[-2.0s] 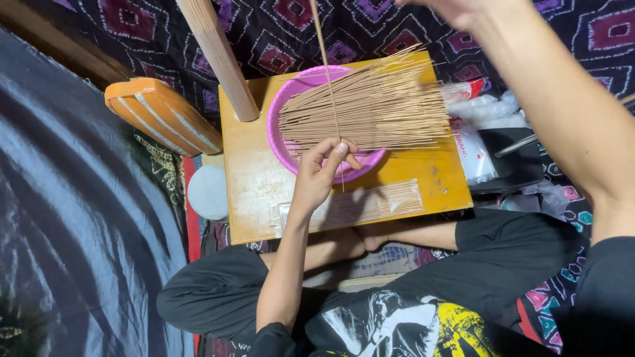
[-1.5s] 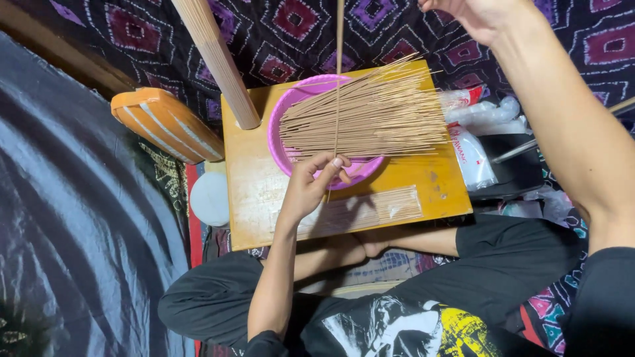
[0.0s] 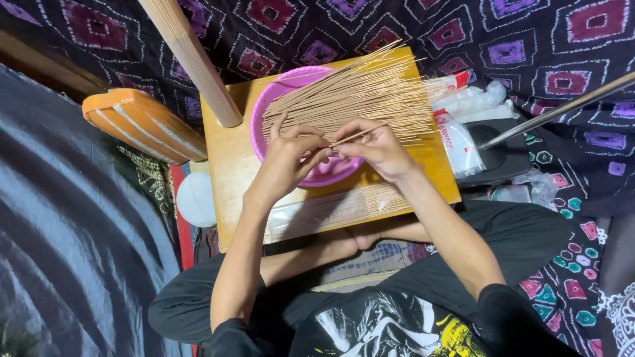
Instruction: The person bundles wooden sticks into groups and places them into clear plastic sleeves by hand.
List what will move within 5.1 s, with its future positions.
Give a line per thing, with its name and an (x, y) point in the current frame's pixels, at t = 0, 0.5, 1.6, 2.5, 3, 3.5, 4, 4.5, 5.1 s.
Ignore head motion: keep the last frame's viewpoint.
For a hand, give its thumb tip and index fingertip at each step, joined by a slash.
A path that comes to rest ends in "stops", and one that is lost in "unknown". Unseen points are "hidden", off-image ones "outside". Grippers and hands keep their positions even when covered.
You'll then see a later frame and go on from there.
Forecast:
thin wooden incense stick: (332, 145) (347, 121) (330, 104) (317, 112) (308, 124) (334, 151) (312, 149) (311, 137) (341, 150)
left hand: (325, 152)/(325, 152) (275, 144)/(268, 139) (338, 121)/(348, 119) (328, 120)/(326, 123) (353, 140)/(350, 137) (279, 133)/(278, 130) (311, 148)/(307, 142) (308, 150)/(298, 141) (234, 150)/(239, 158)
right hand: (346, 145)/(343, 129) (406, 116)/(405, 109) (350, 172)/(345, 165) (371, 158)/(369, 153) (369, 143)/(366, 140) (389, 144)/(384, 144) (369, 145)/(365, 146) (370, 148)/(367, 147) (405, 137)/(400, 138)

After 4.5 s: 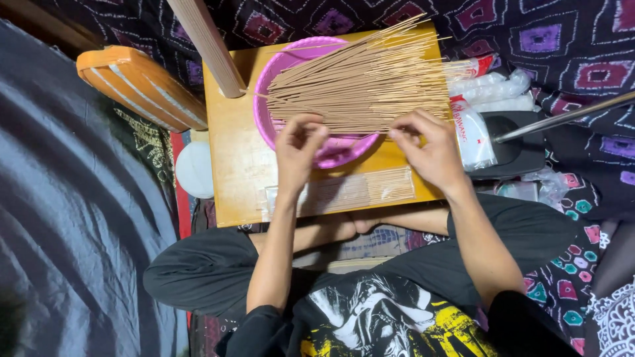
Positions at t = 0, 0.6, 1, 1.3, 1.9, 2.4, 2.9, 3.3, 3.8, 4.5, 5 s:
thin wooden incense stick: (329, 116) (360, 132) (364, 137) (348, 134) (357, 142) (348, 131) (333, 135) (305, 146) (333, 144) (346, 150) (310, 166)
left hand: (326, 130)/(316, 119) (247, 123)/(251, 132) (371, 141)/(364, 127) (314, 131)/(310, 129) (363, 146)/(359, 135) (264, 134)/(261, 130) (281, 130)/(278, 126) (347, 146)/(343, 140) (299, 143)/(295, 138) (295, 149)/(292, 146) (359, 168)/(351, 156)
right hand: (392, 133)/(389, 131) (431, 124)/(426, 124) (379, 136)/(374, 134) (415, 128)/(409, 126) (370, 144)/(366, 141) (422, 129)/(418, 129) (403, 138)/(397, 136) (371, 149)/(365, 148) (406, 149)/(398, 148) (405, 153)/(397, 152) (373, 168)/(367, 164)

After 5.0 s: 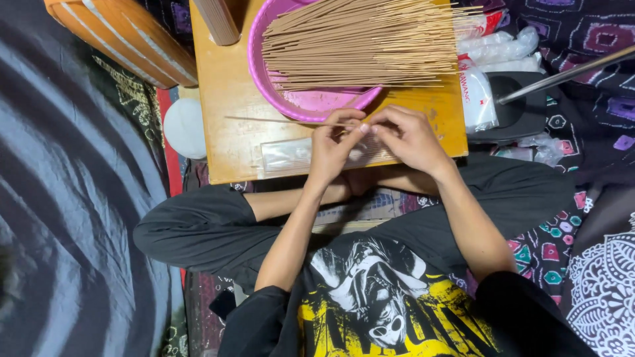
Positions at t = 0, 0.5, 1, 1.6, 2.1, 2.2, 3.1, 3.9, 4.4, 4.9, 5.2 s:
thin wooden incense stick: (313, 123) (432, 111) (498, 137) (456, 129) (414, 126) (404, 125) (389, 125) (347, 133) hidden hidden hidden
left hand: (366, 127)/(359, 113) (316, 120)/(317, 121) (405, 136)/(399, 132) (394, 153)/(396, 138) (355, 162)/(349, 134) (356, 162)/(350, 134) (351, 160)/(343, 129) (357, 167)/(350, 133) (360, 170)/(352, 131) (363, 173)/(350, 134) (366, 164)/(361, 138)
right hand: (381, 128)/(375, 124) (483, 121)/(480, 112) (549, 149)/(542, 140) (506, 137)/(500, 130) (452, 130)/(447, 126) (444, 127)/(439, 124) (463, 119)/(458, 111) (415, 131)/(408, 125) (354, 153)/(355, 161) (419, 105)/(417, 101) (404, 86)/(403, 86)

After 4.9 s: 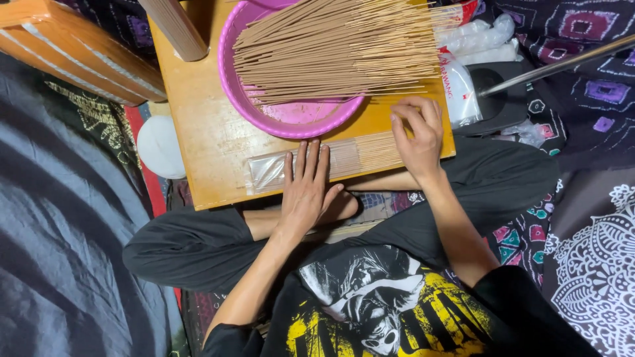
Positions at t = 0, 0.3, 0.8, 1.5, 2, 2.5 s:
thin wooden incense stick: hidden (330, 100) (295, 103) (329, 49) (317, 76) (332, 44)
left hand: (345, 185)/(327, 147) (345, 179)/(337, 153) (344, 114)/(340, 107) (321, 91)/(312, 69) outside/(267, 1) (360, 100)/(356, 93)
right hand: (392, 113)/(389, 110) (375, 96)/(374, 96) (357, 119)/(352, 117) (356, 115)/(354, 106) (360, 138)/(355, 133) (358, 115)/(360, 106)

